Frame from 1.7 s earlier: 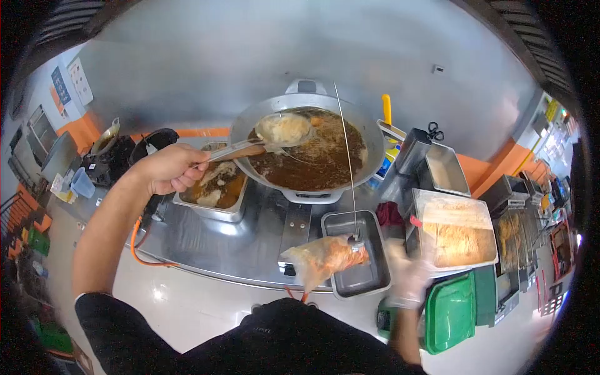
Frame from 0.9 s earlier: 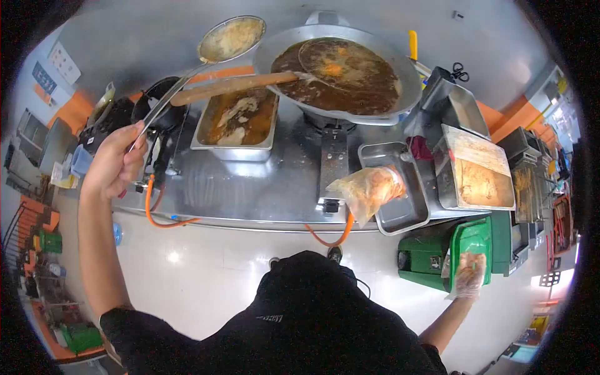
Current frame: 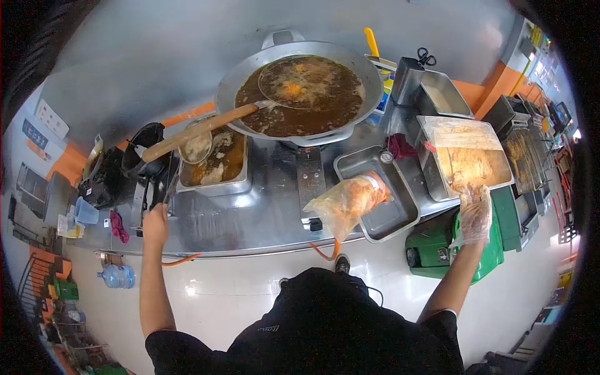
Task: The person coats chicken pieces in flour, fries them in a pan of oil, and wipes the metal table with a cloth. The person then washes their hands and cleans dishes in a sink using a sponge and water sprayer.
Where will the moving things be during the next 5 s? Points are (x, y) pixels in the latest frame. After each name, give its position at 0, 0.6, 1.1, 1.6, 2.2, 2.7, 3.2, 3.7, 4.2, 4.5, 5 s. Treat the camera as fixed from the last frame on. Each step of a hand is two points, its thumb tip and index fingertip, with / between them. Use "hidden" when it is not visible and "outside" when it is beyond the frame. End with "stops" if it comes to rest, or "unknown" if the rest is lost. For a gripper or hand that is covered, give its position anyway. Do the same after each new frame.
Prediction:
small metal mesh skimmer: (194, 147) (187, 162) (184, 143) (219, 153) (288, 141) hidden hidden hidden hidden hidden hidden
maroon cloth: (400, 146) (400, 146) (400, 146) (400, 146) (400, 146) (400, 146) (414, 183) (419, 184) stops
left hand: (165, 205)/(164, 213) (162, 226)/(158, 231) (167, 215)/(165, 220) (180, 214)/(178, 215) (487, 209)/(494, 215) (416, 162)/(416, 156) (420, 179)/(415, 172) (423, 182)/(419, 177) (436, 158)/(428, 146) (444, 147)/(434, 145) (410, 149)/(404, 153)
right hand: (487, 189)/(479, 183) (477, 192)/(471, 185) (475, 186)/(470, 180) (487, 171)/(482, 170) (477, 158)/(480, 157) (492, 147)/(490, 145) (479, 161)/(477, 151) (466, 179)/(467, 174) (469, 176)/(469, 168) (468, 180)/(468, 173) (475, 176)/(474, 170)

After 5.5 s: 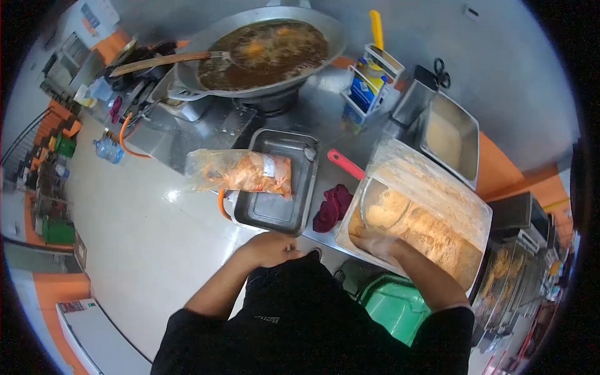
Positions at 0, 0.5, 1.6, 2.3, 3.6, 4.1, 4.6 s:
flour-coated chicken piece: hidden hidden hidden (407, 247) (441, 228) (258, 41) (212, 74)
left hand: (299, 254)/(289, 252) (236, 281)/(230, 284) (318, 262)/(314, 258) (240, 276)/(238, 277) (222, 278)/(223, 280) (198, 269)/(201, 271) (199, 279)/(200, 281)
right hand: (352, 241)/(353, 237) (408, 241)/(411, 228) (412, 253)/(418, 241) (403, 253)/(402, 244) (453, 227)/(456, 216) (264, 23)/(263, 15) (223, 58)/(218, 48)

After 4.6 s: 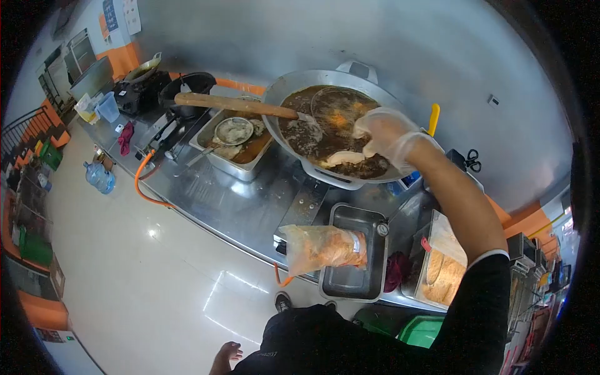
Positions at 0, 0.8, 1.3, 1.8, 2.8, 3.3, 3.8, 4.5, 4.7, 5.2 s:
flour-coated chicken piece: hidden hidden (460, 290) (464, 282) (431, 137) (302, 140) (338, 147) hidden hidden hidden
left hand: (240, 345)/(240, 346) (265, 344)/(260, 343) (282, 354)/(279, 355) (283, 351)/(281, 351) (239, 331)/(240, 331) (243, 343)/(244, 344) (245, 346)/(243, 342) (276, 346)/(270, 346) (284, 350)/(277, 351) (287, 354)/(282, 355)
right hand: (370, 146)/(364, 133) (465, 293)/(466, 290) (455, 299)/(454, 289) (465, 288)/(465, 276) (441, 141)/(441, 119) (300, 135)/(311, 128) (436, 145)/(448, 141) (464, 288)/(466, 284) (466, 292)/(464, 290) (468, 291)/(470, 282)

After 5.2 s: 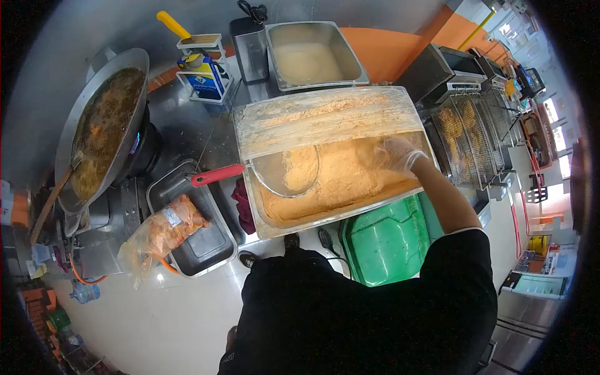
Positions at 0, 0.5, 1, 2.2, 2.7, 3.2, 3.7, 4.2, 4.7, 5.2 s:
flour-coated chicken piece: (377, 155) (370, 154) (375, 155) (128, 117) stops
left hand: (241, 325)/(243, 326) (240, 328)/(241, 328) (232, 320)/(235, 322) (202, 329)/(207, 330) (219, 308)/(226, 293) (393, 203)/(385, 204) (414, 154)/(395, 164) (399, 141)/(396, 154) (401, 158)/(401, 167) (397, 249)/(398, 259)
right hand: (383, 163)/(381, 148) (357, 165)/(356, 151) (358, 159)/(358, 152) (80, 107)/(84, 95) (328, 138)/(332, 140) (393, 146)/(390, 142) (399, 147)/(377, 142) (397, 164)/(387, 152) (398, 167)/(386, 157) (387, 168)/(385, 158)

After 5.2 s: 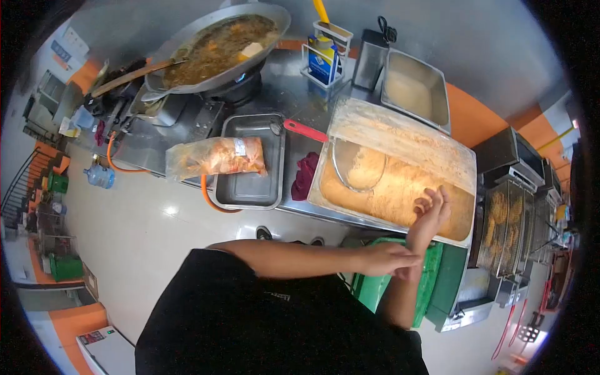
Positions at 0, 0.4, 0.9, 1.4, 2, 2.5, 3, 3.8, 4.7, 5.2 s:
large flour pan with plastic wrap: (396, 171) (396, 171) (396, 171) (404, 173) (390, 270) (317, 307) (268, 276) (290, 221) hidden hidden
red-handled sieve: (354, 161) (354, 161) (354, 161) (354, 161) (328, 263) (259, 316) (224, 286) (256, 218) hidden hidden
left hand: (418, 260)/(412, 274) (224, 226)/(225, 230) (188, 225)/(191, 227) (187, 225)/(190, 227) (193, 243)/(193, 246) (185, 297)/(187, 297) (158, 296)/(161, 296) (185, 304)/(185, 303) (193, 317)/(193, 317) (185, 283)/(186, 281)
right hand: (438, 195)/(439, 187) (322, 224)/(320, 223) (234, 214)/(245, 205) (386, 214)/(384, 213) (352, 327)/(358, 321) (300, 359)/(309, 352) (257, 318)/(266, 310) (316, 211)/(318, 206) (298, 205)/(301, 204) (285, 151)/(290, 145)

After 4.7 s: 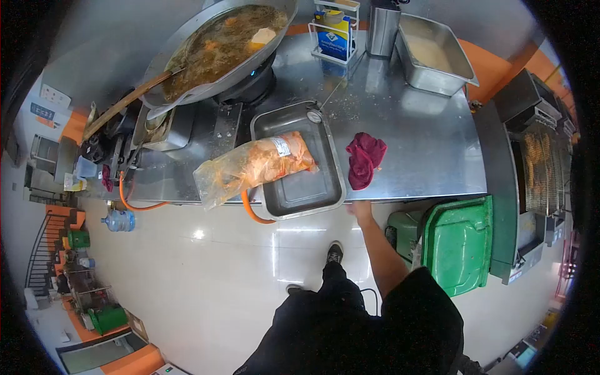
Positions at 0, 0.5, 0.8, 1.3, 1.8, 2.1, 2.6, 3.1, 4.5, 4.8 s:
long probe dial thermometer: (315, 114) (315, 114) (317, 112) (394, 125) (403, 125) stops
maroon cloth: (365, 159) (365, 159) (365, 159) (365, 159) (362, 158) (387, 139) (448, 150) (395, 147) (307, 101) (287, 213)
shallow steel tray: (297, 160) (297, 160) (297, 160) (297, 160) (297, 160) (297, 160) (297, 164) (289, 198) (199, 289) (199, 286)
plastic bag of raw chicken: (256, 166) (256, 166) (256, 166) (256, 166) (256, 166) (254, 167) (256, 169) (247, 208) (176, 318) (176, 315)
left hand: (264, 342)/(263, 342) (249, 311)/(249, 309) (257, 320)/(256, 317) (270, 331)/(267, 330) (264, 259)/(262, 252) (278, 207)/(271, 206) (279, 216)/(275, 203) (270, 259)/(267, 246) (224, 347)/(215, 336) (221, 342)/(212, 330)
right hand: (351, 194)/(351, 192) (343, 136)/(346, 128) (317, 118)/(322, 111) (401, 129)/(402, 123) (362, 158)/(367, 153) (425, 110)/(424, 108) (488, 99)/(477, 87) (366, 169)/(383, 152) (300, 108)/(295, 98) (296, 220)/(285, 216)

